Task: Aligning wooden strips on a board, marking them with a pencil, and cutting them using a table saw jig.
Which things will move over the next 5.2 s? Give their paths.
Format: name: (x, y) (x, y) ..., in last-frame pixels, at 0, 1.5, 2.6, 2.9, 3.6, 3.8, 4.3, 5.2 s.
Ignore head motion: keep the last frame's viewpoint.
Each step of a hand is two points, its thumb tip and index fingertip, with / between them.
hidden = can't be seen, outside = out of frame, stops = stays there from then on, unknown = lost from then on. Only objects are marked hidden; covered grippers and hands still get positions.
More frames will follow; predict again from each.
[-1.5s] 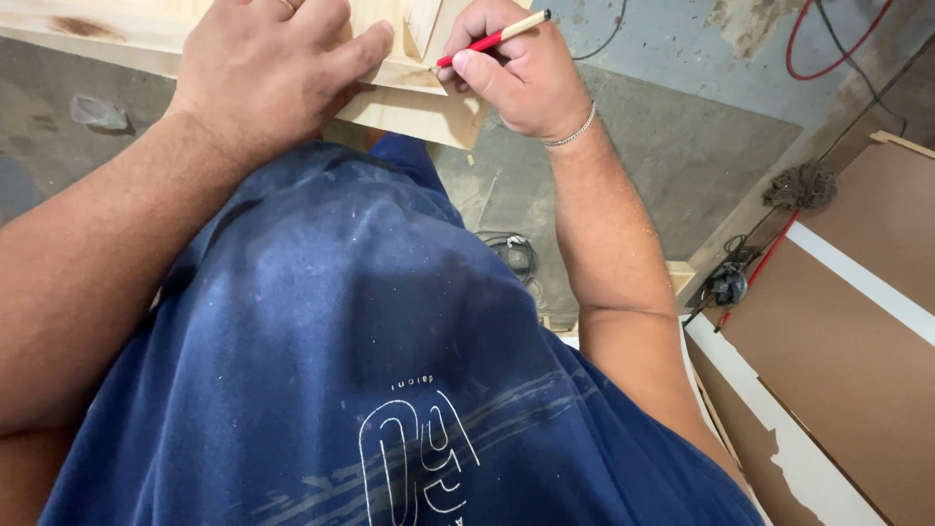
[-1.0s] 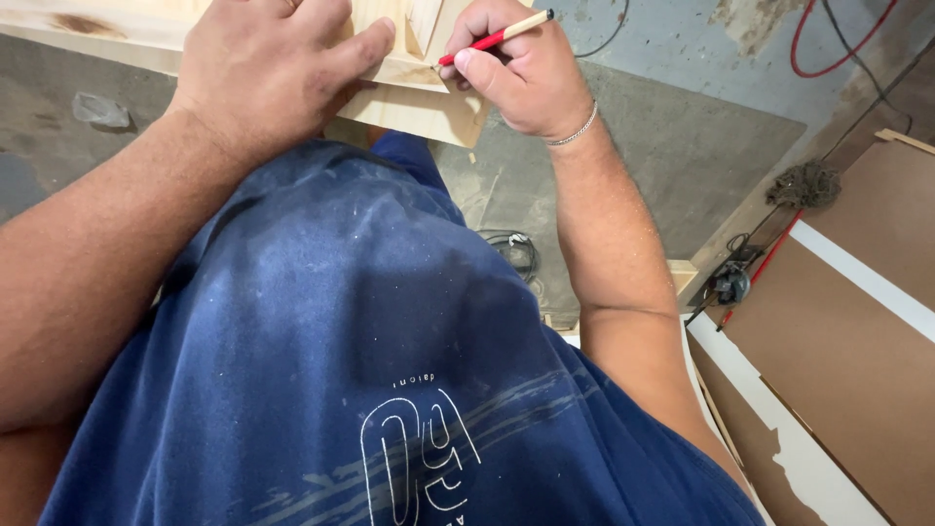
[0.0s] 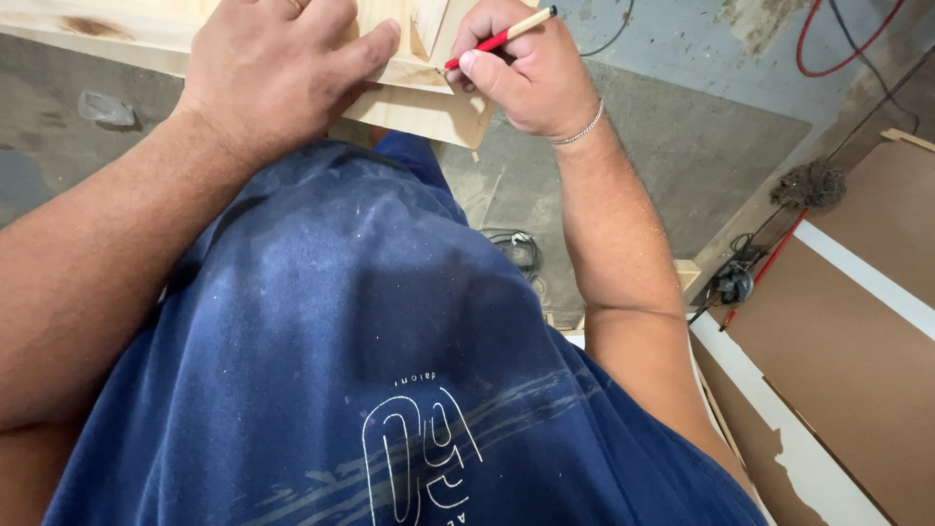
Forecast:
red pencil: (500, 38) hidden (930, 141) (925, 107) (678, 49) (479, 109) (332, 51) (320, 63)
short mitered wooden strip: (139, 32) (189, 70) (131, 57) (187, 61) (229, 55) (216, 50) (248, 49) (244, 31)
left hand: (370, 57)/(386, 32) (411, 106)/(361, 34) (236, 69)/(212, 75) (242, 63)/(261, 60) (287, 44)/(286, 40) (302, 71)/(259, 38) (320, 56)/(296, 50) (340, 42)/(278, 26)
right hand: (467, 58)/(459, 69) outside outside/(886, 143) (893, 126)/(880, 140) (642, 72)/(628, 91) (452, 134)/(427, 129) (326, 71)/(315, 63) (320, 77)/(305, 80)

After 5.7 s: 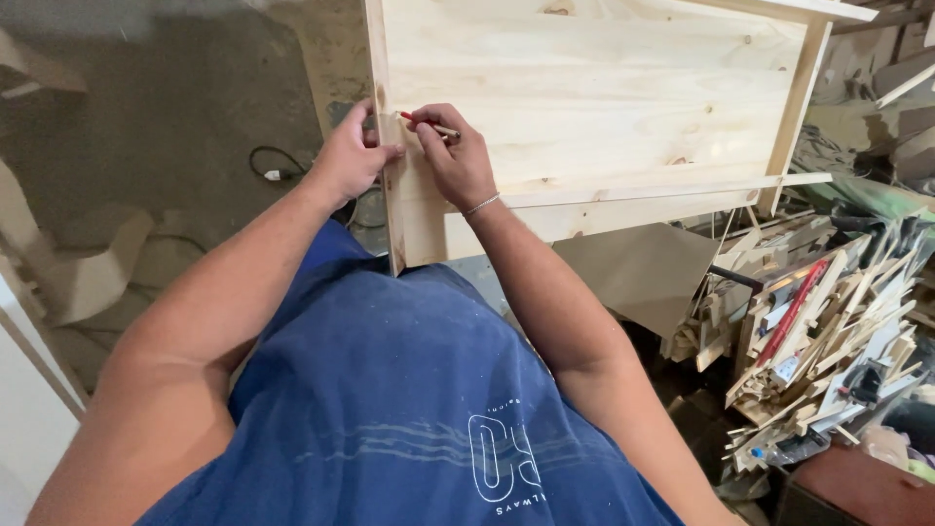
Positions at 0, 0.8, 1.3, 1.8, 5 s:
red pencil: (430, 126) (467, 138) (565, 283) (617, 310) (641, 292)
short mitered wooden strip: (380, 85) (378, 80) (361, 63) (407, 74) (397, 85)
right hand: (423, 123)/(414, 112) (461, 131)/(452, 141) (562, 270)/(540, 273) (614, 300)/(591, 305) (640, 284)/(628, 288)

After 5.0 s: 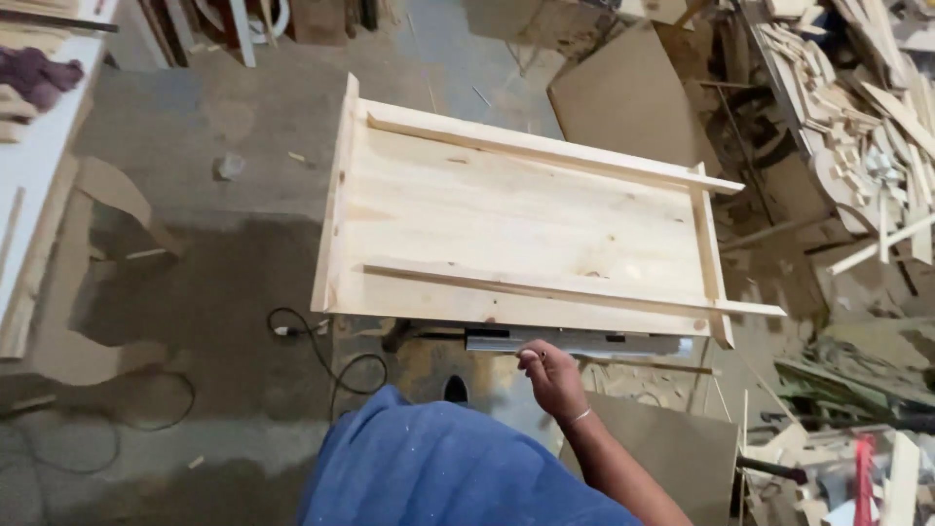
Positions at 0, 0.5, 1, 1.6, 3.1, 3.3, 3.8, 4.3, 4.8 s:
red pencil: (529, 357) (553, 250) (557, 230) stops
long mitered wooden strip: (570, 289) (570, 289) (570, 289) (570, 289) (586, 280) (578, 286) (581, 285) (575, 290) (567, 289)
long mitered wooden strip: (555, 150) (555, 150) (574, 137) (563, 154) (594, 255) (595, 255) (582, 275) (619, 265) (612, 261)
right hand: (525, 346)/(520, 358) (557, 256)/(555, 249) (581, 176)/(584, 161) (583, 171)/(585, 153) (627, 278)/(617, 267) (621, 297)/(614, 264) (702, 255)/(706, 250) (778, 306)/(773, 304) (768, 300)/(765, 302)

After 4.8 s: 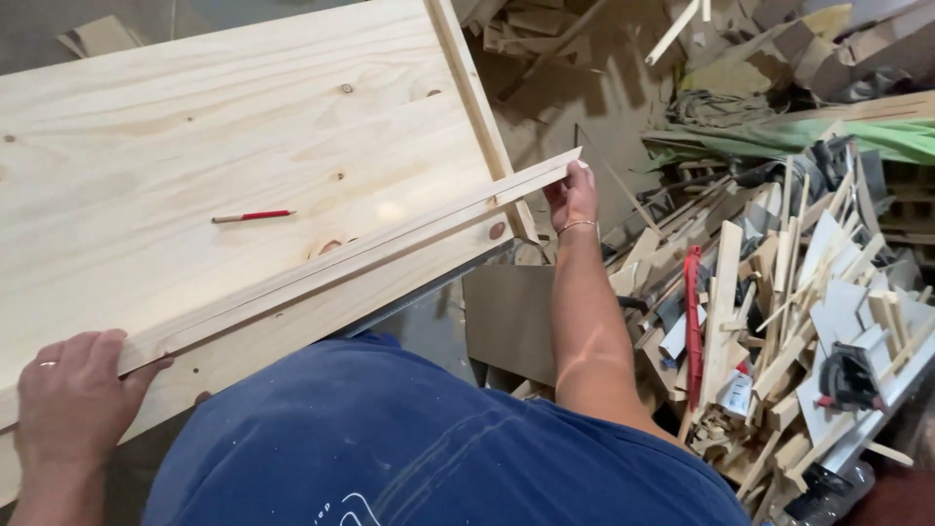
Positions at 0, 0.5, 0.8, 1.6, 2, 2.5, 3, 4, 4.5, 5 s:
long mitered wooden strip: (314, 281) (313, 282) (303, 288) (309, 272) (312, 265) (236, 298) (294, 274) (437, 188) (444, 179) (433, 192)
long mitered wooden strip: (310, 267) (308, 269) (294, 275) (270, 276) (263, 272) (214, 289) (302, 248) (408, 194) (414, 186) (410, 195)
left hand: (166, 362)/(115, 340) (169, 363)/(117, 342) (163, 360)/(125, 340) (175, 352)/(124, 336) (188, 341)/(139, 323) (131, 348)/(82, 352) unknown
right hand: (572, 162)/(571, 163) (573, 162)/(568, 165) (565, 161)/(581, 163) (355, 270)/(339, 230) (353, 269)/(337, 228) (331, 260)/(336, 201) (568, 153)/(570, 148) (548, 160)/(546, 155) (549, 158)/(547, 151) (544, 168)/(544, 163)

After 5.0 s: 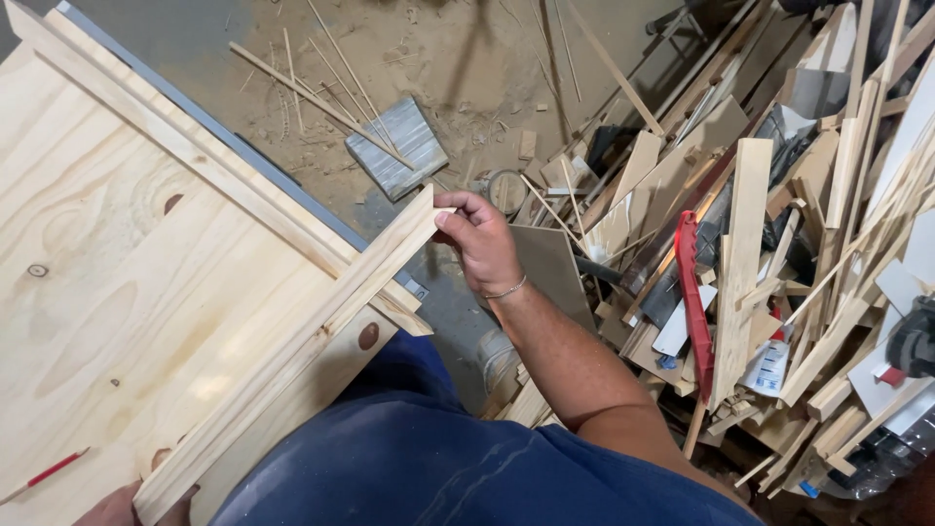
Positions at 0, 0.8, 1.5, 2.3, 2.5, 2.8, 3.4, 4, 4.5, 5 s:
short mitered wooden strip: (205, 168) (205, 168) (205, 168) (205, 168) (205, 168) (205, 168) (205, 168) (262, 154) (76, 291) outside
long mitered wooden strip: (241, 421) outside outside outside outside outside outside outside outside outside
long mitered wooden strip: (228, 406) outside outside outside outside outside outside outside outside outside
left hand: (172, 449)/(184, 492) (174, 503)/(132, 500) outside outside outside outside outside outside outside outside
right hand: (439, 216)/(440, 202) (266, 422)/(236, 376) (218, 458)/(180, 438) (205, 469)/(167, 447) (208, 465)/(170, 442) (213, 457)/(163, 444) (57, 485)/outside (347, 267)/(375, 260) (212, 416)/(220, 376) outside

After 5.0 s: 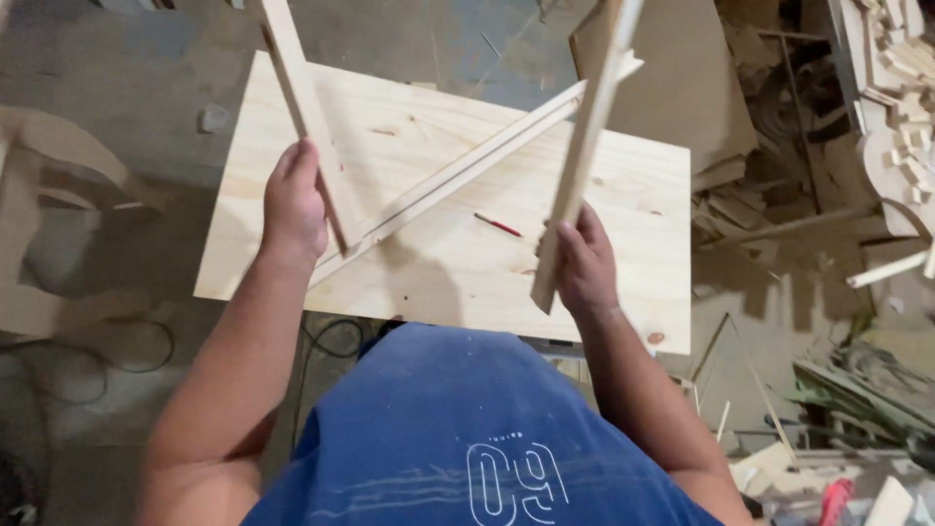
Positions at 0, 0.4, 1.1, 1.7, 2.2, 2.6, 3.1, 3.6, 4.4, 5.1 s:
short mitered wooden strip: (302, 102) (461, 132) (497, 146) (505, 75) (500, 72) (507, 89) (520, 177) (480, 162) outside outside
short mitered wooden strip: (587, 139) (477, 132) (506, 146) (516, 79) (513, 77) (518, 91) (530, 170) (567, 124) (12, 298) outside
left hand: (305, 142)/(322, 148) (463, 182)/(458, 188) (493, 202)/(488, 203) (498, 216)/(490, 205) (495, 232)/(484, 209) (505, 236)/(491, 217) (529, 230)/(516, 225) (484, 247)/(474, 239) (69, 331)/(65, 339) outside
right hand: (563, 223)/(570, 196) (481, 199)/(479, 176) (504, 209)/(506, 178) (514, 221)/(514, 187) (513, 233)/(509, 198) (519, 238)/(515, 203) (541, 238)/(533, 210) (534, 249)/(540, 217) (198, 380)/(145, 334) (139, 349)/(150, 333)

